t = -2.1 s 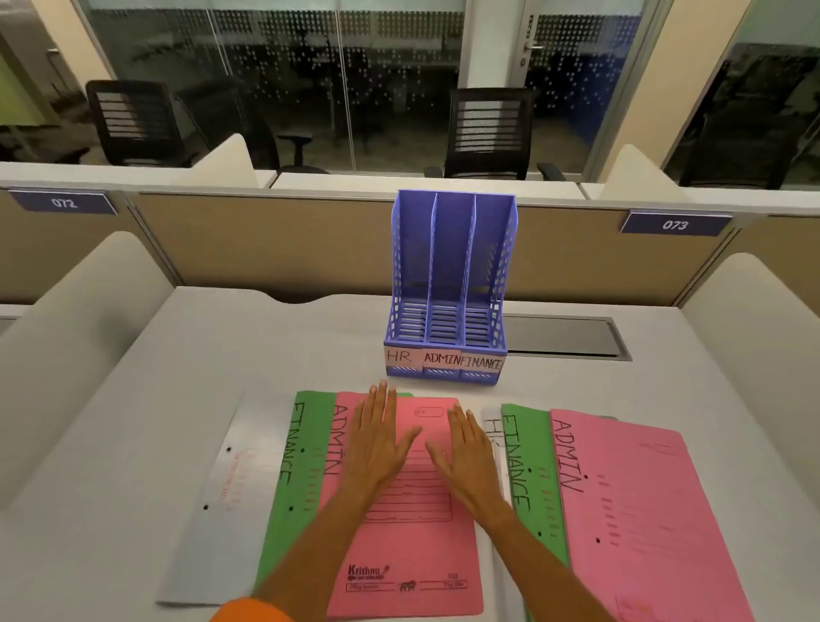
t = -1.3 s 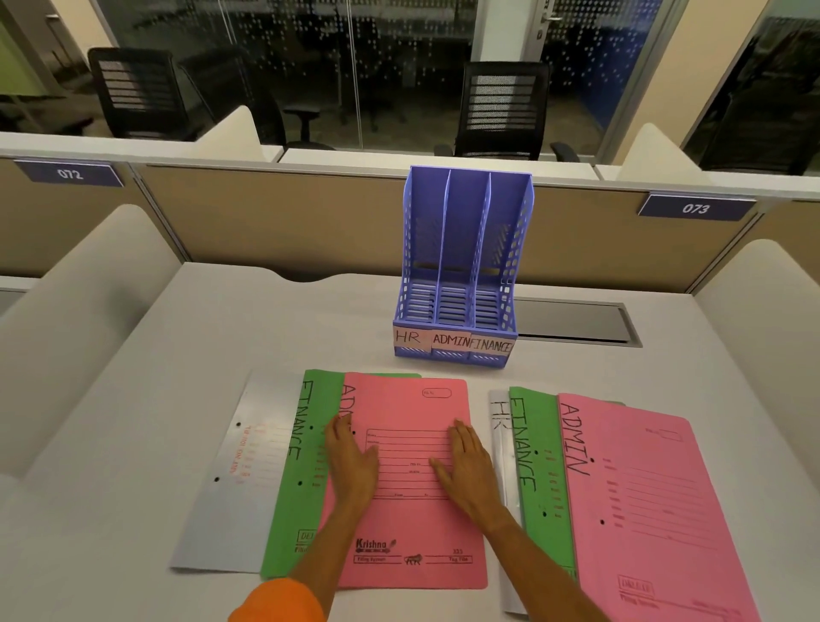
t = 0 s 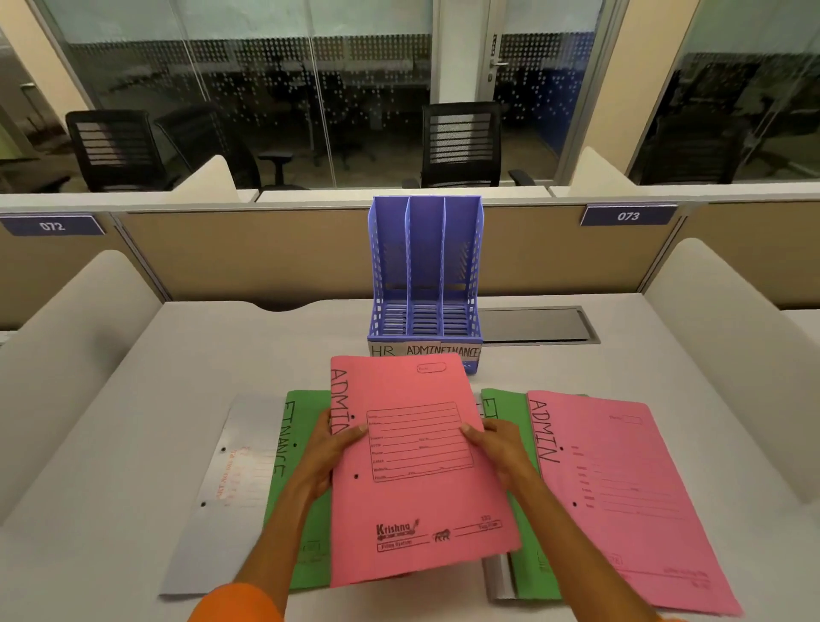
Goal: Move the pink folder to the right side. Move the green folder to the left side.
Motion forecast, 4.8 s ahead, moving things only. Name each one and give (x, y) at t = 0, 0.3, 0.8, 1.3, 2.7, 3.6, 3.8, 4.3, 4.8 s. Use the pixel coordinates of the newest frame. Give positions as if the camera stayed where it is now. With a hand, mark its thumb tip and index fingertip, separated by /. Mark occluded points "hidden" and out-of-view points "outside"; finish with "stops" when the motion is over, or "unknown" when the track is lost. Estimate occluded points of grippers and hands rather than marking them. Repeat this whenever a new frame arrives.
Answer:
pink ADMIN folder with black print: (418, 462) (492, 459) (611, 486) (645, 500) stops
green FINANCE folder: (525, 513) (525, 513) (525, 513) (525, 513) (525, 513) (538, 493) (528, 488) (455, 465) (370, 481)
left hand: (373, 432)/(353, 412) (429, 445)/(428, 413) (543, 472)/(550, 441) (587, 483)/(580, 459) (505, 480)/(483, 458) (526, 476)/(504, 457) (503, 470)/(484, 448) (409, 454)/(391, 434) (320, 474)/(304, 455)
right hand: (465, 429)/(467, 429) (536, 433)/(539, 433) (664, 469)/(669, 474) (691, 490)/(711, 481) (536, 469)/(547, 438) (550, 470)/(560, 443) (556, 471)/(566, 441) (494, 450)/(512, 431) (426, 471)/(439, 449)

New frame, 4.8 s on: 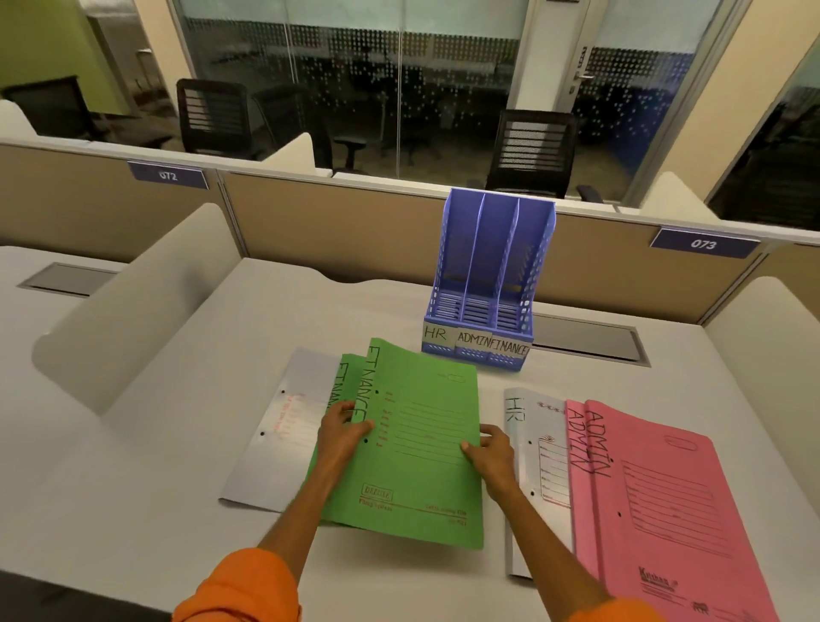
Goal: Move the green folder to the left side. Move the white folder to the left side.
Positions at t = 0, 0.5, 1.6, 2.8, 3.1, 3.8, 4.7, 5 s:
green FINANCE folder: (413, 442) (387, 435) (408, 439) (420, 439) stops
white HR folder with red Krishna print: (541, 477) (541, 477) (541, 477) (541, 477) (541, 477) (554, 483) (456, 441) (427, 441)
left hand: (370, 426)/(358, 407) (349, 425)/(348, 408) (377, 424)/(358, 415) (483, 453)/(468, 432) (513, 479)/(503, 462) (544, 482)/(522, 459) (415, 431)/(400, 408) (382, 422)/(368, 407)
right hand: (463, 446)/(477, 429) (444, 450)/(455, 427) (461, 451)/(473, 444) (544, 465)/(558, 446) (576, 492)/(592, 463) (578, 494)/(595, 468) (506, 435)/(520, 442) (470, 435)/(470, 433)

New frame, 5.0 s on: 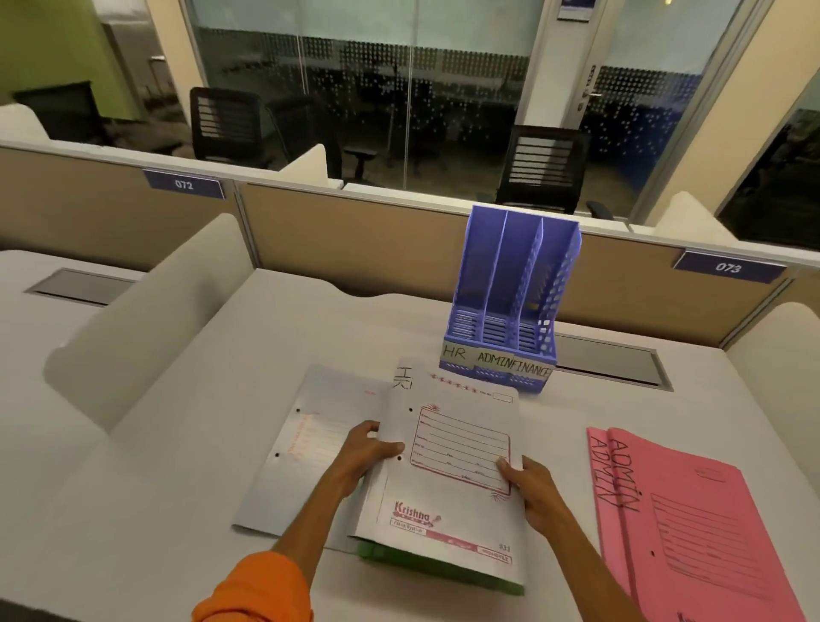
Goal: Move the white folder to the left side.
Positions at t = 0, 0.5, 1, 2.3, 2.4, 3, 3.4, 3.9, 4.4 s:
white HR folder with red Krishna print: (451, 468) (433, 456) (431, 455) (318, 441) (318, 440) (313, 444) (313, 443) (313, 443) (317, 435)
white HR folder with faint orange print: (305, 449) (324, 456) (314, 454) (241, 377) stops
left hand: (405, 448)/(388, 431) (307, 434)/(290, 427) (286, 439)/(250, 432) (266, 408)/(251, 407) (274, 409)/(255, 410) (286, 426)/(256, 421) (286, 415)/(254, 409) (284, 417)/(255, 418) (298, 402)/(281, 386)
right hand: (495, 463)/(494, 460) (476, 452)/(478, 450) (472, 451)/(475, 447) (347, 443)/(369, 435) (344, 444)/(372, 433) (346, 452)/(367, 434) (345, 445)/(361, 416) (332, 463)/(346, 434) (334, 456)/(354, 429)

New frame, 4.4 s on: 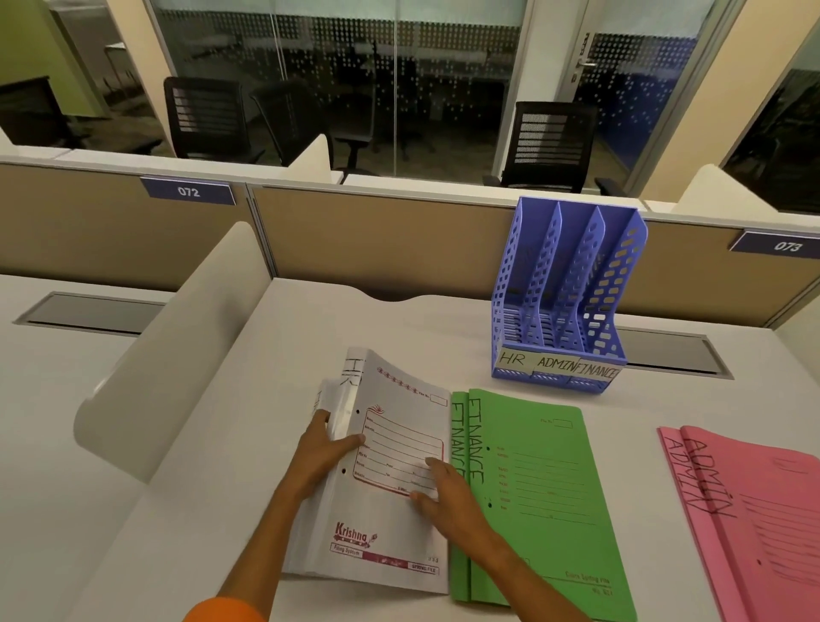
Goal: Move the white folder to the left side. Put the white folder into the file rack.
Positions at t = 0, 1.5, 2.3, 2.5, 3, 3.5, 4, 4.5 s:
white HR folder with red Krishna print: (391, 468) (548, 275) (561, 211) (557, 208) (551, 227) (535, 259) (527, 260) (527, 260)
left hand: (367, 435)/(342, 416) (548, 319)/(524, 302) (544, 270)/(523, 256) (544, 272)/(524, 258) (540, 284)/(522, 268) (532, 317)/(512, 300) (511, 359)/(481, 342) (377, 452)/(352, 434)
right hand: (413, 490)/(426, 456) (567, 356)/(551, 363) (557, 377)/(567, 339) (560, 389)/(565, 350) (557, 392)/(564, 350) (557, 388)/(565, 346) (561, 382)/(568, 338) (540, 437)/(549, 389)

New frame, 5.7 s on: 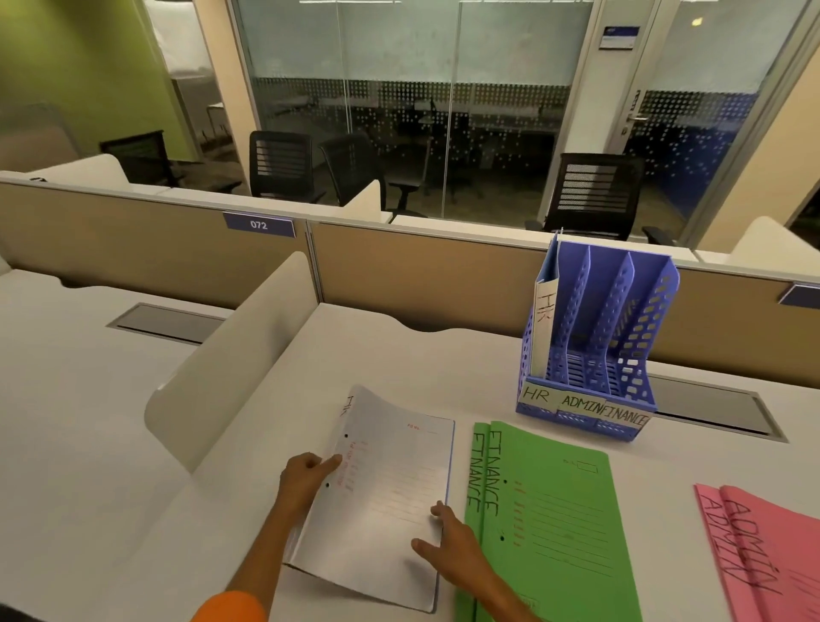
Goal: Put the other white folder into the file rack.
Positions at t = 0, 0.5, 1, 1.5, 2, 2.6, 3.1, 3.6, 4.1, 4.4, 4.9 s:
white HR folder with faint orange print: (382, 498) (412, 451) (527, 419) (586, 383) (575, 283) (587, 236) (572, 273) (565, 307) stops
left hand: (340, 459)/(320, 475) (401, 428)/(372, 432) (537, 434)/(519, 407) (590, 431)/(584, 406) (588, 348)/(571, 332) (598, 296)/(566, 279) (575, 321)/(557, 299) (573, 357)/(556, 345) (572, 394)/(562, 378) (561, 427)/(539, 398) (580, 507)/(559, 471)
right hand: (410, 541)/(433, 505) (450, 465)/(465, 462) (553, 434)/(539, 424) (622, 382)/(612, 375) (602, 402)/(616, 369) (596, 432)/(608, 386) (594, 446)/(604, 397) (595, 440)/(606, 394) (595, 431)/(611, 385) (598, 443)/(618, 399) (614, 517)/(636, 471)

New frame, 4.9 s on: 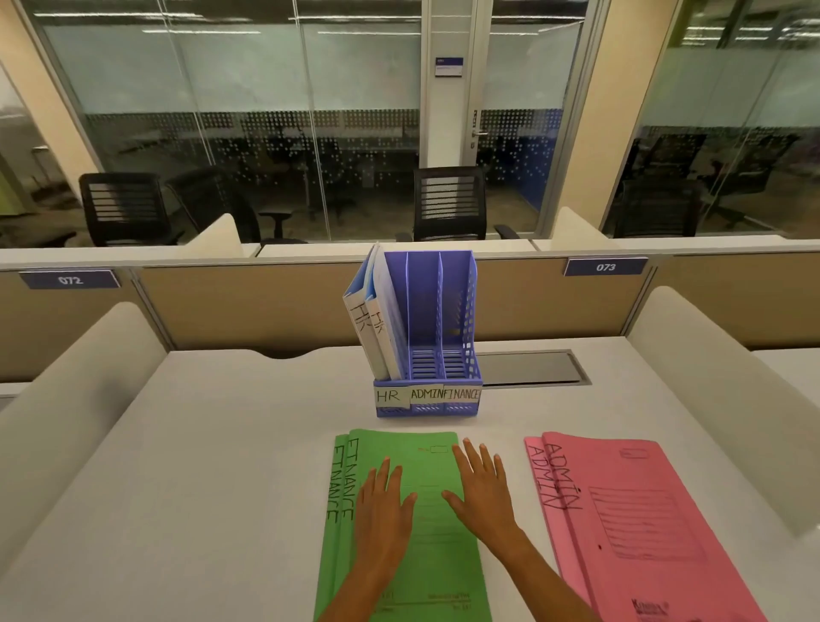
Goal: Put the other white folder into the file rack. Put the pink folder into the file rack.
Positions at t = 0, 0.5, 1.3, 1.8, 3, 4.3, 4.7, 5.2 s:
pink ADMIN folder with black print: (647, 532) (647, 532) (647, 532) (641, 540) (522, 403) (406, 247) (408, 278) (406, 307)
left hand: (414, 489)/(397, 461) (498, 501)/(484, 467) (606, 536)/(588, 498) (602, 521)/(586, 519) (507, 405)/(488, 382) (411, 287)/(397, 277) (410, 311)/(397, 300) (419, 345)/(401, 332)
right hand: (445, 489)/(459, 442) (537, 515)/(559, 472) (629, 567)/(659, 537) (636, 572)/(662, 551) (563, 452)/(560, 447) (440, 405)/(445, 366) (436, 429)/(442, 384) (435, 435)/(441, 388)

